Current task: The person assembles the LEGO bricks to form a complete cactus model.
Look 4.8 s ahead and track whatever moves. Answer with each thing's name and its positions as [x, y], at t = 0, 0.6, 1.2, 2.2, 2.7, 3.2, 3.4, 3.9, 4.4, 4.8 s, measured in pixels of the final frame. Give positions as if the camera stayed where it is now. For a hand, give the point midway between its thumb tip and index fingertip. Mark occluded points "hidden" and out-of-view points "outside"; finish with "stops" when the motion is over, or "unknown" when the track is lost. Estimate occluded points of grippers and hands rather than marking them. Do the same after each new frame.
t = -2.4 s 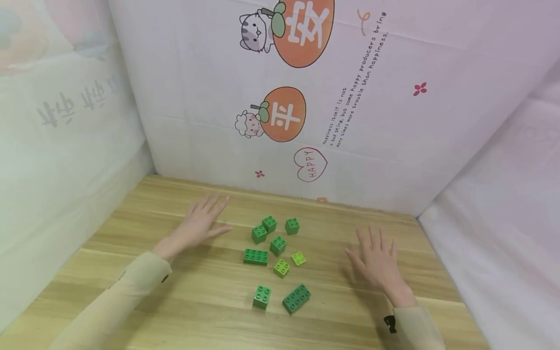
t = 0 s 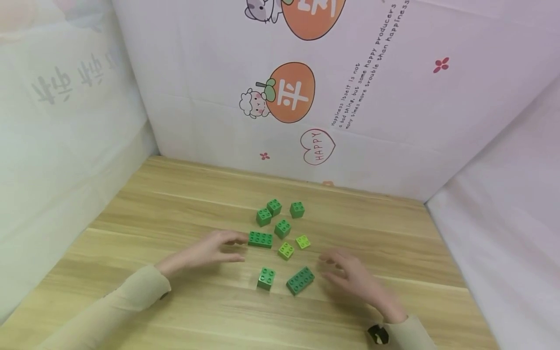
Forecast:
dark green long brick: [300, 281] [300, 281] [300, 281] [300, 282] [300, 280] [301, 274] [301, 272] [297, 269] [292, 268] [288, 269]
left hand: [254, 250] [262, 263] [269, 272] [271, 276] [272, 273] [274, 271] stops
right hand: [329, 266] [320, 272] [314, 275] [310, 278] [311, 279] [312, 275] [312, 273] [309, 270] [302, 271] [298, 271]

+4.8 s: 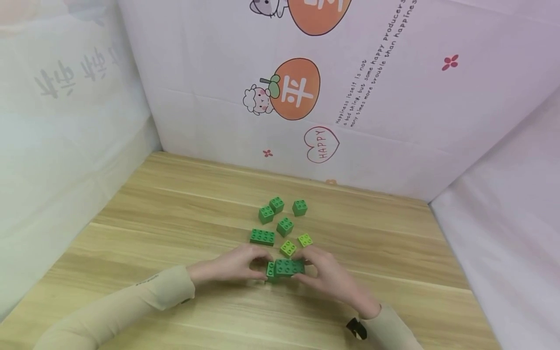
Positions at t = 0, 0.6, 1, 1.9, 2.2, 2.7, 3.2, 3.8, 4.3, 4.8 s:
right hand: [300, 270] [295, 271] [294, 270] [290, 269] stops

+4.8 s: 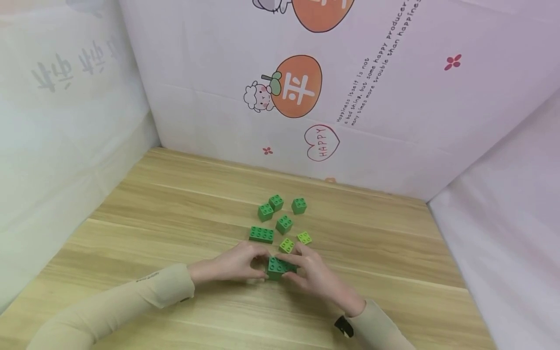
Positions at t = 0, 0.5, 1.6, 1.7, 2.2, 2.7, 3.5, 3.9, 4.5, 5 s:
right hand: [288, 267] [291, 268] [301, 246] [300, 247] [297, 249] [296, 250] [300, 246] [301, 244] [297, 250] [293, 256]

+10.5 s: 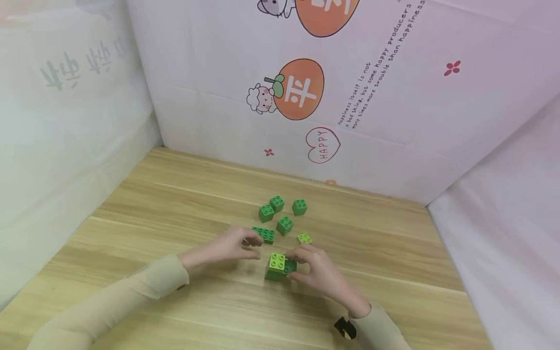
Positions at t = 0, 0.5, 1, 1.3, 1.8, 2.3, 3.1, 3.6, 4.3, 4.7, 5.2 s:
bright green long brick: [263, 235] [263, 235] [263, 235] [263, 235] [263, 236] [262, 237] [268, 236] [272, 239] [274, 251] stops
left hand: [270, 251] [267, 231] [268, 232] [267, 233] [266, 234] [266, 233] [268, 233] [272, 237] [275, 247] [275, 250] [274, 252]

